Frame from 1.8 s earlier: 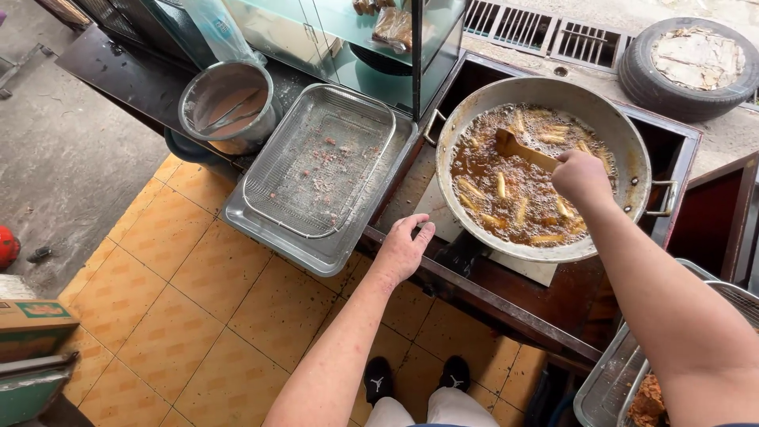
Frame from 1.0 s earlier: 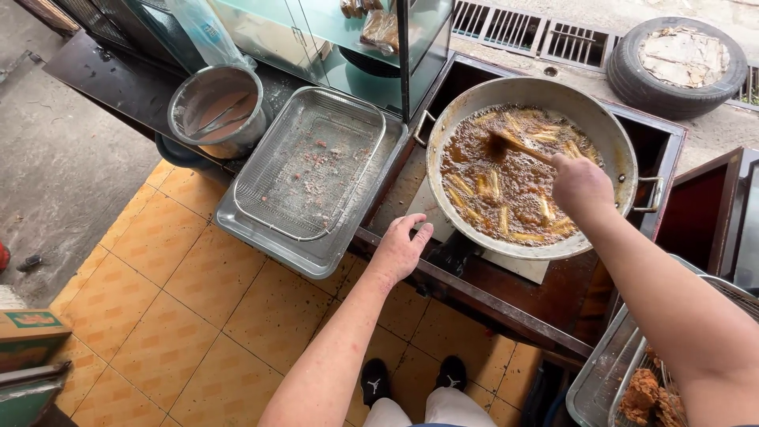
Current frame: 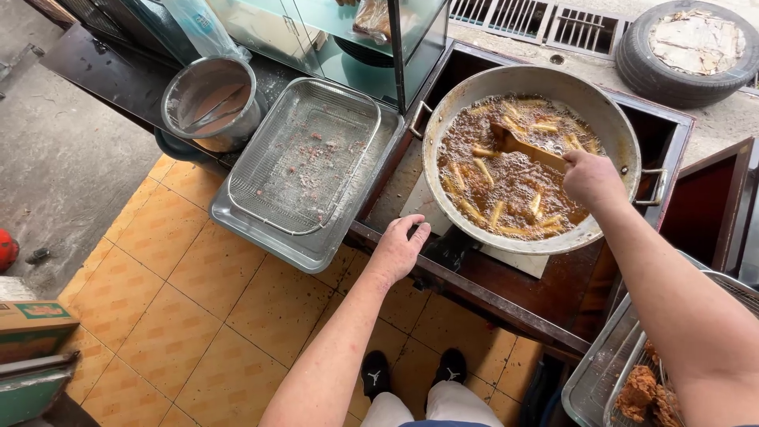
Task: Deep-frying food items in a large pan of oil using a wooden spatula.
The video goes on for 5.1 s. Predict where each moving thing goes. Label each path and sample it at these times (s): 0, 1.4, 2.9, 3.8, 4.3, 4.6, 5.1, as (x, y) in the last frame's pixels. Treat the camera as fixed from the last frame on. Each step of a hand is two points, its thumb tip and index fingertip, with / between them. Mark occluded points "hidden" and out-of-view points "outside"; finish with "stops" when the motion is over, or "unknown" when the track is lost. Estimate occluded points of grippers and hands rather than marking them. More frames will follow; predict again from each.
wooden spatula: (534, 152) (527, 185) (538, 237) (541, 246) (554, 217) (542, 194) (503, 168)
left hand: (427, 225)/(421, 217) (414, 241)/(411, 232) (415, 251)/(415, 241) (419, 250)/(419, 240) (421, 231)/(422, 229) (415, 228)/(415, 227) (393, 230)/(395, 227)
right hand: (571, 166)/(563, 162) (550, 202)/(546, 190) (589, 266)/(584, 251) (575, 274)/(568, 261) (583, 233)/(579, 228) (576, 213)/(573, 207) (544, 192)/(542, 185)

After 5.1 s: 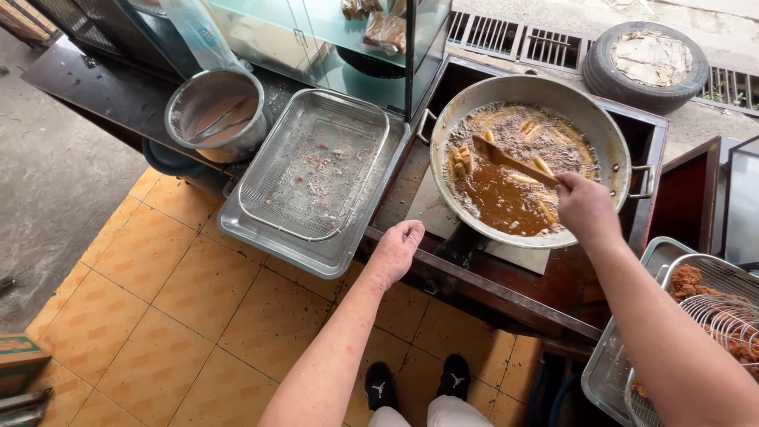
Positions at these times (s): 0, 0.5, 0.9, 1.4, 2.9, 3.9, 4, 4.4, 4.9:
wooden spatula: (519, 166) (497, 175) (500, 168) (508, 171) (511, 153) (519, 176) (518, 174) (525, 186) (537, 194)
left hand: (422, 227)/(419, 226) (407, 233)/(408, 232) (398, 232)/(400, 232) (414, 227)/(414, 227) (429, 225)/(428, 226) (440, 228)/(436, 229) (440, 228)/(436, 229) (444, 232)/(440, 233) (447, 238)/(445, 237)
right hand: (560, 186)/(556, 181) (533, 178)/(532, 179) (541, 170)/(529, 163) (550, 166)/(533, 164) (543, 163)/(540, 166) (556, 174)/(550, 170) (560, 175)/(555, 169) (573, 190)/(568, 187) (581, 206)/(578, 199)

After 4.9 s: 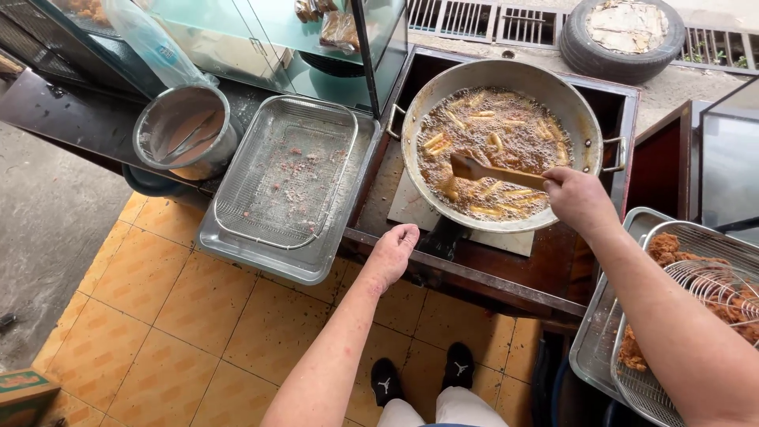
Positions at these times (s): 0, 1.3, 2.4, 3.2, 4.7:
wooden spatula: (503, 174) (562, 176) (529, 167) (535, 143) (497, 156)
left hand: (416, 229)/(417, 229) (432, 304)/(416, 287) (450, 224)/(451, 222) (433, 226)/(433, 222) (414, 224)/(416, 224)
right hand: (546, 182)/(543, 175) (607, 204)/(605, 196) (563, 182)/(560, 178) (565, 153)/(563, 152) (538, 163)/(536, 159)

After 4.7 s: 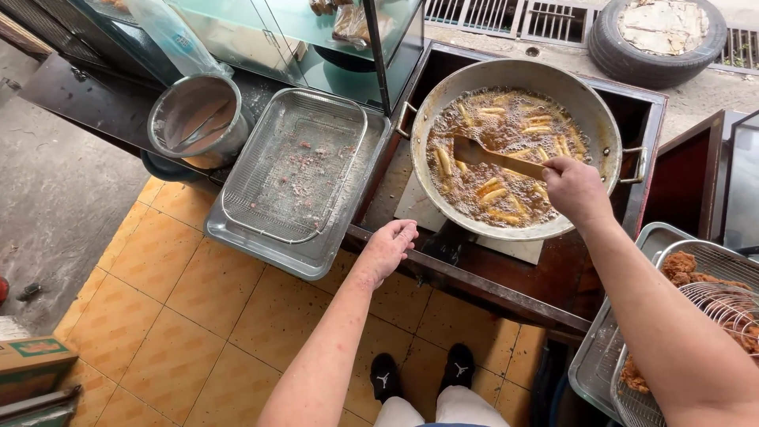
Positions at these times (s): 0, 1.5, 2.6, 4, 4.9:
wooden spatula: (504, 161) (478, 176) (528, 213) (496, 248) (446, 210)
left hand: (413, 226)/(416, 226) (418, 225)/(422, 224) (439, 183)/(445, 183) (417, 243)/(414, 204) (378, 189)/(388, 169)
right hand: (545, 170)/(544, 166) (523, 195)/(513, 192) (532, 263)/(538, 258) (485, 304)/(499, 286) (450, 269)/(462, 246)

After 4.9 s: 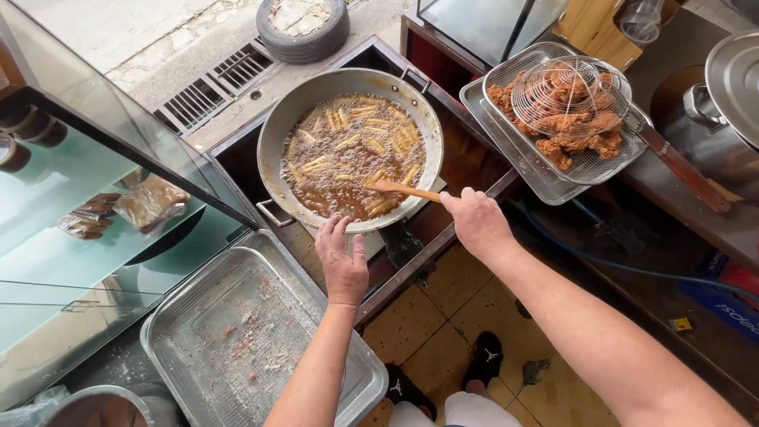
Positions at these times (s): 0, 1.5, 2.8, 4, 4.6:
wooden spatula: (408, 191) (401, 150) (404, 163) (400, 151) (413, 160)
left hand: (361, 238)/(348, 218) (356, 216)/(339, 201) (357, 249)/(337, 236) (355, 242)/(332, 230) (350, 224)/(335, 207)
right hand: (462, 210)/(445, 193) (443, 154)/(434, 151) (447, 153)/(431, 152) (444, 137)/(433, 138) (459, 171)/(457, 166)

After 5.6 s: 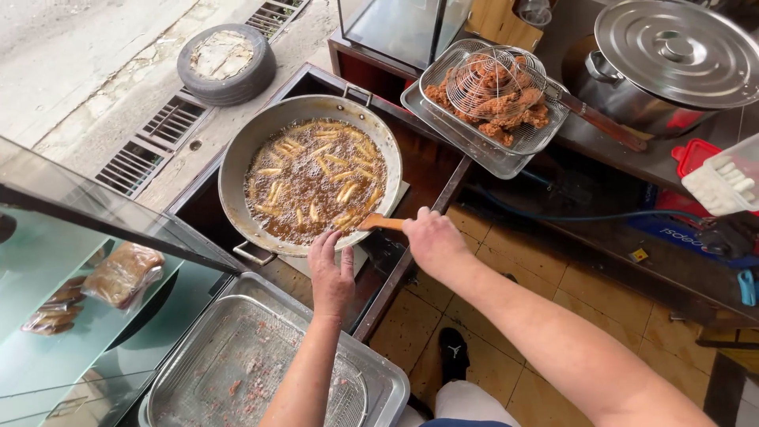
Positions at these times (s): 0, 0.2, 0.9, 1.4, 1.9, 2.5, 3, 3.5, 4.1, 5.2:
wooden spatula: (387, 223) (381, 227) (370, 192) (374, 156) (351, 145) (331, 164) (355, 187) (372, 194) (367, 214) (338, 225)
left hand: (350, 249)/(338, 233) (349, 246)/(337, 232) (335, 237)/(319, 224) (331, 230)/(314, 221) (322, 232)/(304, 223) (315, 239)/(299, 231) (317, 251)/(300, 240) (324, 265)/(306, 251) (328, 276)/(310, 261) (321, 270)/(304, 257)
right hand: (416, 228)/(416, 229) (405, 241)/(404, 238) (395, 207)/(388, 202) (399, 164)/(403, 163) (374, 146)/(376, 146) (349, 165)/(347, 167) (372, 187)/(370, 188) (408, 183)/(410, 182) (396, 207)/(398, 206) (371, 214)/(371, 216)

